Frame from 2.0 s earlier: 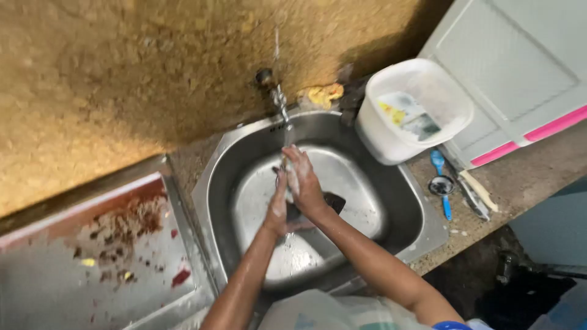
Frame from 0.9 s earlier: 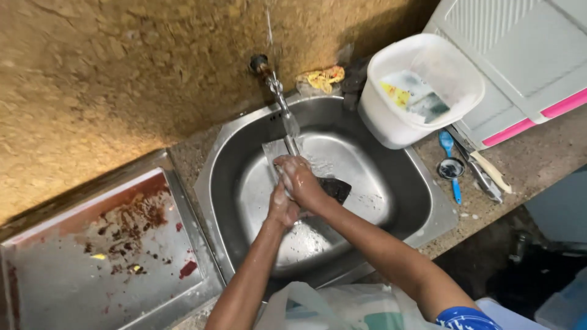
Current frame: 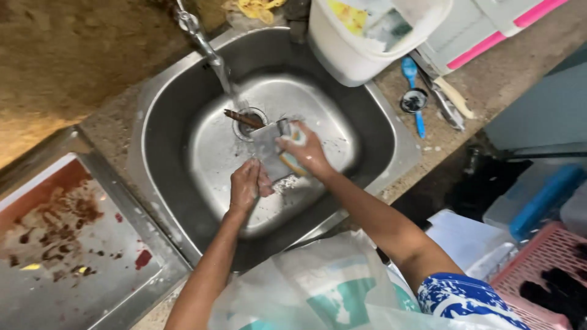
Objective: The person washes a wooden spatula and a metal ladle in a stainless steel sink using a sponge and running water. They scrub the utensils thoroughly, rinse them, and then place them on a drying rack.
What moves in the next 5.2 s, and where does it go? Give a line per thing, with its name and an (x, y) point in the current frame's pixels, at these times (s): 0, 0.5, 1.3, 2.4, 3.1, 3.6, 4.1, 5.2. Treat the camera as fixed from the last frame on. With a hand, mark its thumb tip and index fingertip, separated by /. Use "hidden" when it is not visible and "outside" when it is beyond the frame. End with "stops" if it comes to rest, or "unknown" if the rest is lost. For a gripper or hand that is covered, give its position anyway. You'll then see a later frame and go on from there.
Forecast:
metal dough scraper: (272, 149) (457, 68) (420, 84) stops
pink-handled icing spatula: (260, 192) (254, 168) (256, 120) (229, 156) (225, 158) (236, 169) (205, 164) (235, 163)
orange sponge: (293, 151) (473, 69) (281, 128) (261, 135) (256, 143) (260, 144) (284, 111) (259, 140)
left hand: (257, 161)/(266, 172) (260, 187)/(250, 163) (269, 135)/(264, 125) (246, 160)/(242, 142) (255, 162)/(250, 142) (245, 165)/(246, 164) (218, 162)/(235, 174) (251, 161)/(265, 166)
right hand: (276, 145)/(288, 125) (472, 59)/(480, 59) (298, 100)/(289, 94) (239, 139)/(238, 132) (225, 153)/(245, 124) (256, 149)/(262, 152) (269, 109)/(276, 107) (236, 143)/(244, 132)

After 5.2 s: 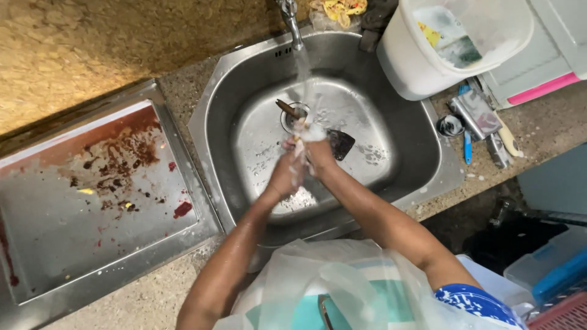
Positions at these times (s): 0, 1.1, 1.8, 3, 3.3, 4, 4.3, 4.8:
pink-handled icing spatula: (298, 142) (342, 140) hidden (488, 116) stops
wooden spatula: (321, 133) (321, 133) (321, 133) (292, 129) (297, 128) (290, 124) (288, 132) (289, 137)
orange sponge: (310, 134) (343, 143) (500, 94) (440, 12) stops
white soapy scouring cloth: (440, 23) (440, 23) (440, 23) (440, 57) (470, 14) (298, 84) (290, 93) (285, 100)
left hand: (302, 150)/(312, 158) (332, 170)/(331, 176) (312, 159)/(316, 151) (296, 138)/(295, 130) (303, 128)/(300, 126) (284, 130)/(292, 120) (295, 139)/(292, 125) (289, 143)/(289, 134)
right hand: (292, 130)/(299, 123) (338, 129)/(340, 131) (481, 91)/(510, 74) (438, 56)/(430, 44) (477, 4)/outside (299, 87)/(302, 73) (280, 113)/(290, 95) (279, 108)/(295, 82)

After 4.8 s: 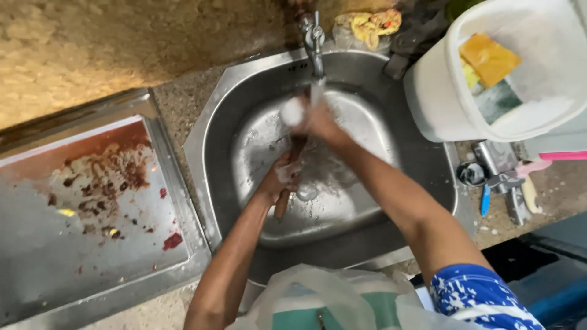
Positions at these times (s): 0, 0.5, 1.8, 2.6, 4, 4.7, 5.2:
wooden spatula: (294, 155) (296, 153) (289, 166) (290, 153) (294, 158) (298, 162) (303, 161)
white soapy scouring cloth: (293, 113) (290, 114) (289, 126) (301, 118) (287, 121) (304, 110) (316, 106)
left hand: (294, 163)/(295, 153) (300, 163)/(301, 151) (294, 170)/(294, 156) (295, 156)/(300, 149) (299, 171)/(299, 156) stops
right hand: (287, 125)/(308, 96) (290, 119)/(327, 80) (287, 137)/(287, 109) (294, 132)/(303, 105) (289, 130)/(303, 101) (307, 116)/(310, 98) (308, 126)/(321, 104)

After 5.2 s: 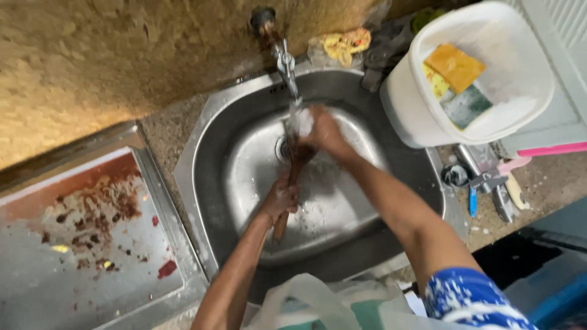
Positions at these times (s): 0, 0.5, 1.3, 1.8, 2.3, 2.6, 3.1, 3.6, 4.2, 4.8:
wooden spatula: (293, 176) (288, 182) (282, 180) (282, 181) (286, 181) (281, 182) (283, 183) (282, 182) (274, 183) (272, 180)
white soapy scouring cloth: (302, 122) (296, 125) (283, 138) (281, 137) (284, 129) (274, 143) (271, 142) (280, 135) (278, 143) (287, 127)
left hand: (291, 189)/(293, 173) (288, 194)/(286, 180) (285, 193)/(286, 176) (284, 195)/(284, 179) (290, 197)/(286, 177) (289, 195)/(286, 179) (290, 194)/(289, 178) (283, 190)/(283, 176) (281, 193)/(278, 172) (278, 194)/(277, 173)
right hand: (294, 143)/(305, 121) (288, 148)/(297, 122) (281, 156)/(293, 123) (283, 153)/(288, 124) (285, 149)/(288, 118) (282, 153)/(289, 129) (271, 155)/(286, 130) (284, 138)/(291, 121) (275, 155)/(277, 126) (288, 141)/(292, 119)

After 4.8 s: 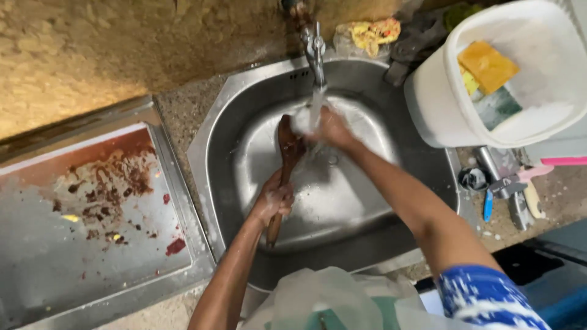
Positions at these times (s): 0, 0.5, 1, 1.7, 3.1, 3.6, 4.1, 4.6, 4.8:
wooden spatula: (285, 174) (283, 171) (289, 161) (284, 179) (263, 169) (272, 172) (286, 172) (290, 174) (294, 171)
white soapy scouring cloth: (305, 122) (296, 133) (301, 128) (293, 138) (320, 101) (308, 100) (294, 136) (314, 117) (316, 114)
left hand: (291, 189)/(291, 167) (286, 186)/(286, 164) (291, 179)/(292, 158) (291, 194)/(288, 175) (268, 179)/(269, 166) (278, 176)/(279, 166) (290, 173)/(292, 168) (294, 176)/(295, 171) (296, 178)/(298, 174)
right hand: (304, 136)/(310, 114) (291, 150)/(295, 123) (295, 147)/(305, 123) (290, 159)/(283, 125) (309, 117)/(324, 97) (296, 115)/(312, 98) (284, 134)/(304, 121) (297, 120)/(323, 109) (308, 121)/(325, 110)

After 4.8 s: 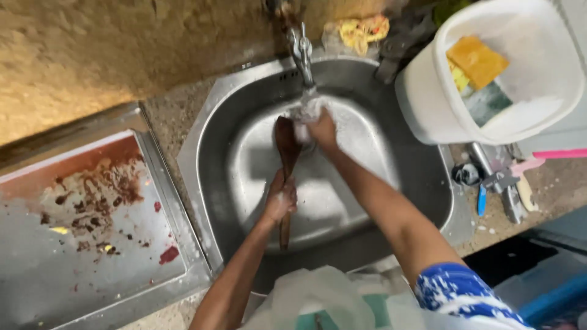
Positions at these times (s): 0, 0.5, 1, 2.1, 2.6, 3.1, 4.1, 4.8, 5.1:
white soapy scouring cloth: (307, 116) (290, 138) (307, 104) (313, 106) (292, 140) (311, 107) (295, 109) (288, 117) (286, 120)
left hand: (290, 182)/(291, 177) (294, 185)/(296, 180) (291, 175)/(291, 171) (304, 171)/(298, 157) (296, 172)/(295, 161) (301, 176)/(296, 163) (294, 175)/(292, 160) (292, 179)/(288, 167) (292, 178)/(288, 164)
right hand: (299, 124)/(316, 112) (280, 144)/(298, 120) (292, 116)/(302, 92) (300, 125)/(309, 100) (283, 151)/(288, 119) (299, 123)/(311, 98) (286, 131)/(299, 102) (281, 135)/(298, 116) (283, 127)/(298, 110)

